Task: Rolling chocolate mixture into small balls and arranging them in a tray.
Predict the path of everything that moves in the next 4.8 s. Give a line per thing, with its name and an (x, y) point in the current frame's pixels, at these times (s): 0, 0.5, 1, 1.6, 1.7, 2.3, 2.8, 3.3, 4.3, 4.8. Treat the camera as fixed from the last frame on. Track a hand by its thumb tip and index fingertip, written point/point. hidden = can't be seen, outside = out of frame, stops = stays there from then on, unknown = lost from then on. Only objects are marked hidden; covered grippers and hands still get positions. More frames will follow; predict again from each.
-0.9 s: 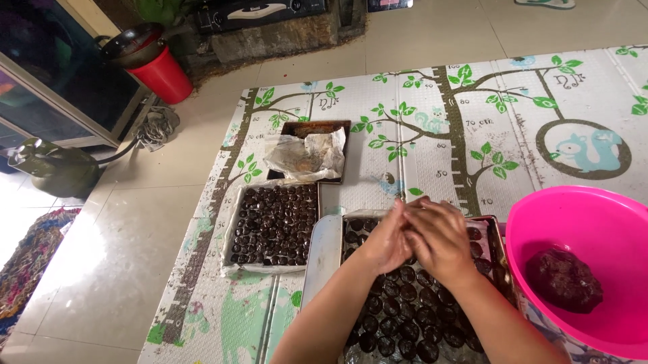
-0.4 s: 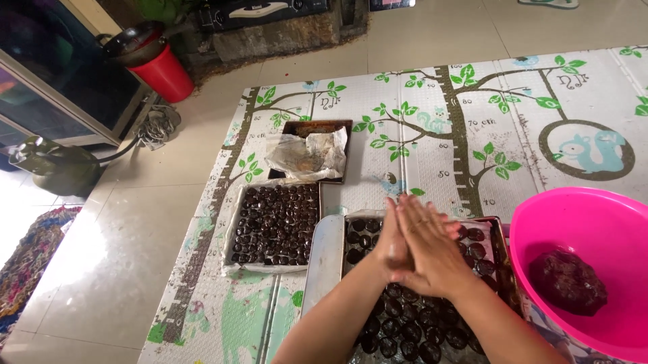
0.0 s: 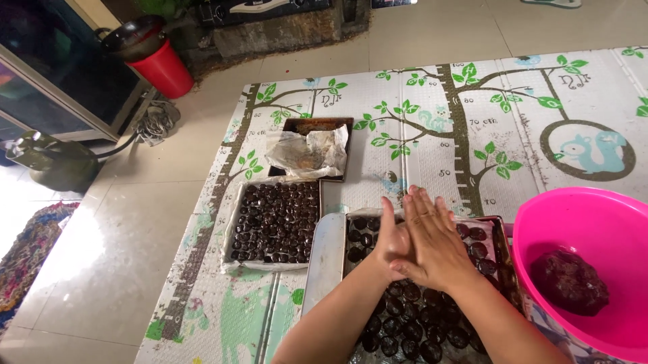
small chocolate dough ball: hidden hidden hidden hidden hidden (394, 228) (420, 218) stops
left hand: (378, 200)/(433, 191) (367, 203)/(443, 201) (369, 203)/(429, 187) (359, 197)/(406, 185) (361, 197)/(403, 188) (340, 197)/(379, 176) (400, 196)/(413, 186) (416, 209)/(416, 208) (416, 212)/(418, 210) (422, 219)/(418, 197)
right hand: (388, 259)/(411, 195) (392, 261)/(416, 196) (381, 270)/(402, 199) (375, 283)/(387, 208) (386, 274)/(400, 199) (397, 241)/(397, 221) (421, 219)/(428, 212) (425, 216)/(426, 211) (422, 224)/(426, 212) (424, 224)/(428, 205)

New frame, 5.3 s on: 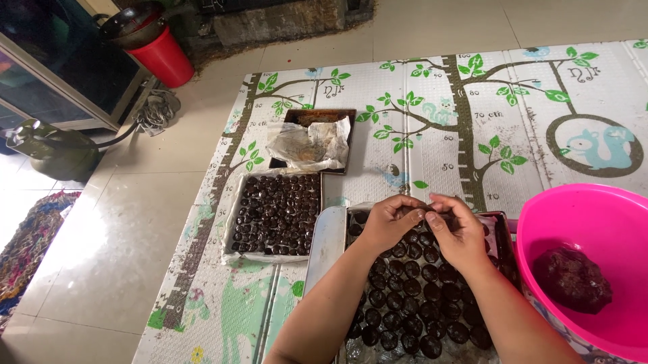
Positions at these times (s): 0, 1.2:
right hand: (429, 215)/(430, 201) outside/(458, 354)

